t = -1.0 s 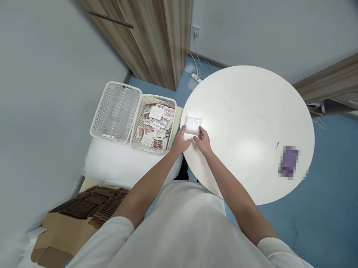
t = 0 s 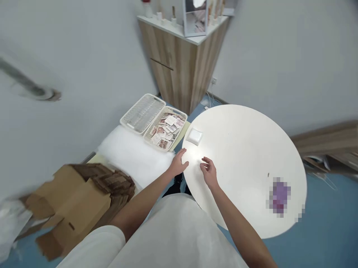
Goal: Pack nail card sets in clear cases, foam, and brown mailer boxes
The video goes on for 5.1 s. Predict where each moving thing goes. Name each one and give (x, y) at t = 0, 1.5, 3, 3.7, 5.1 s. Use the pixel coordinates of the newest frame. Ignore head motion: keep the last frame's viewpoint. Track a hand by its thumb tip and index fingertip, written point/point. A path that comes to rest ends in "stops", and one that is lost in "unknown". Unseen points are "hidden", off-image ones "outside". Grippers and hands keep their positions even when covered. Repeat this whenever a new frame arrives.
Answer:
brown cardboard mailer box: (70, 208) (70, 206) (50, 218) (66, 206) (232, 174)
left hand: (187, 162)/(187, 150) (91, 234)/(87, 226) (72, 255)/(62, 240) unknown
right hand: (202, 165)/(204, 158) (96, 196)/(97, 193) (61, 220)/(59, 200) (87, 204)/(88, 184) (252, 205)/(257, 195)

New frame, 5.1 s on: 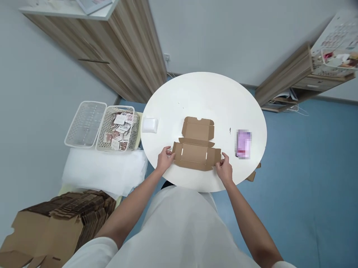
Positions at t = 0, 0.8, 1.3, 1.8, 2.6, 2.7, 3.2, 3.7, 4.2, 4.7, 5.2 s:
brown cardboard mailer box: (196, 145) (196, 146) (196, 148) (198, 148) (193, 148) (193, 148) (192, 149) (190, 149) stops
left hand: (174, 154)/(171, 148) (182, 169)/(186, 165) (183, 165)/(187, 155) (184, 166)/(188, 146) (174, 161)/(166, 149) (173, 160)/(168, 150) (179, 159)/(176, 153) (176, 157)/(175, 155) (172, 160)/(173, 157) (178, 169)/(173, 148) (179, 171)/(178, 146)
right hand: (219, 164)/(223, 153) (211, 138)/(215, 134) (212, 146)/(211, 146) (211, 147)/(212, 144) (203, 167)/(203, 148) (202, 167)/(202, 148) (197, 167)/(199, 149) (195, 172)/(197, 150) (193, 173)/(196, 150) (195, 173)/(196, 151) (203, 167)/(216, 154)

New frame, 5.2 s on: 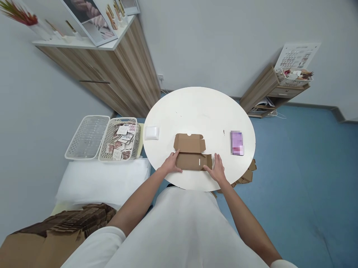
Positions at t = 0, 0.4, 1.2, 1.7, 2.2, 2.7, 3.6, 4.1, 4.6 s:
brown cardboard mailer box: (190, 153) (191, 153) (190, 152) (191, 151) (192, 152) (192, 152) (201, 148) (206, 145) (205, 143)
left hand: (182, 173)/(179, 149) (184, 173)/(180, 150) (186, 173)/(181, 150) (187, 172)/(181, 149) (185, 175)/(181, 150) (183, 171)/(176, 150) (188, 159)/(189, 154) (195, 156)/(194, 151) (193, 162)/(189, 156)
right hand: (204, 166)/(214, 153) (207, 163)/(210, 157) (201, 161)/(204, 157) (203, 162)/(203, 156) (202, 166)/(204, 154) (200, 165)/(205, 154) (213, 164)/(213, 161) (218, 162)/(218, 158) (216, 166)/(222, 159)

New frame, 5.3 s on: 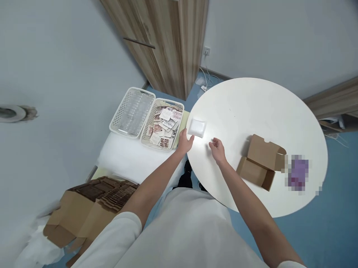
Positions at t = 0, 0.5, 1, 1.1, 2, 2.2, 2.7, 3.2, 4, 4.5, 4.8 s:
white foam-wrapped case: (197, 127) (199, 128) (198, 133) (198, 137) (230, 158) (242, 162) (235, 164) (227, 163) (221, 156) (221, 156) hidden
brown cardboard mailer box: (261, 164) (261, 164) (261, 164) (261, 164) (261, 164) (261, 164) (261, 164) (261, 164) (251, 161) (238, 168) (236, 175)
left hand: (193, 137)/(187, 129) (194, 135)/(193, 128) (192, 133)/(189, 131) (193, 134)/(189, 133) (231, 164)/(231, 156) (248, 170)/(248, 160) (250, 180)/(251, 167) (246, 181)/(247, 172) (236, 144)/(239, 146) (220, 148)/(227, 152) (222, 160)/(226, 163)
right hand: (211, 143)/(213, 139) (203, 132)/(206, 129) (203, 136)/(205, 133) (203, 139)/(205, 137) (247, 171)/(248, 165) (265, 178)/(266, 171) (259, 180)/(260, 171) (253, 181)/(252, 171) (289, 166)/(266, 158) (278, 175)/(255, 165) (270, 183)/(251, 172)

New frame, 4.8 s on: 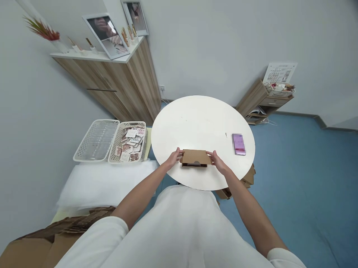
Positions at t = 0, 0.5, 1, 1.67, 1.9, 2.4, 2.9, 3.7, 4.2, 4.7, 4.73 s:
brown cardboard mailer box: (195, 158) (195, 161) (194, 161) (194, 160) (194, 158) (194, 158) (193, 158) (192, 157) (193, 159) (200, 164) (200, 164)
left hand: (179, 148)/(186, 152) (189, 169)/(188, 163) (184, 172)/(182, 160) (183, 159)/(184, 159) (183, 155)/(183, 152) (183, 156)/(184, 150) unknown
right hand: (214, 151)/(205, 152) (203, 167)/(203, 164) (204, 171)/(207, 163) (208, 161)/(205, 159) (207, 155)/(208, 164) (206, 154)/(205, 161) (206, 156)/(204, 154) (206, 155)/(203, 155) unknown

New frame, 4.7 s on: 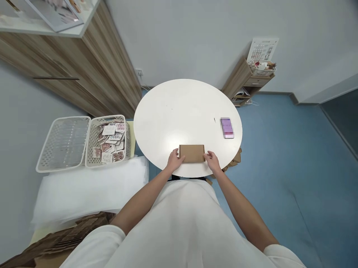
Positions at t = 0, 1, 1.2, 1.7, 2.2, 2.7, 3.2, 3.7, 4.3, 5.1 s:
brown cardboard mailer box: (192, 153) (255, 160) (262, 154) (250, 154) hidden hidden hidden hidden hidden hidden
white nail card: (109, 130) (109, 130) (109, 130) (109, 130) (109, 130) (109, 130) (109, 130) (110, 130) (108, 130) (90, 170)
right hand: (205, 154)/(207, 151) (264, 168)/(264, 166) (267, 165)/(268, 163) (250, 160)/(248, 156) (194, 162)/(191, 156) (147, 169)/(145, 165) (122, 149)/(122, 147) (114, 133)/(111, 129) (114, 133)/(113, 130) (93, 176)/(90, 174)

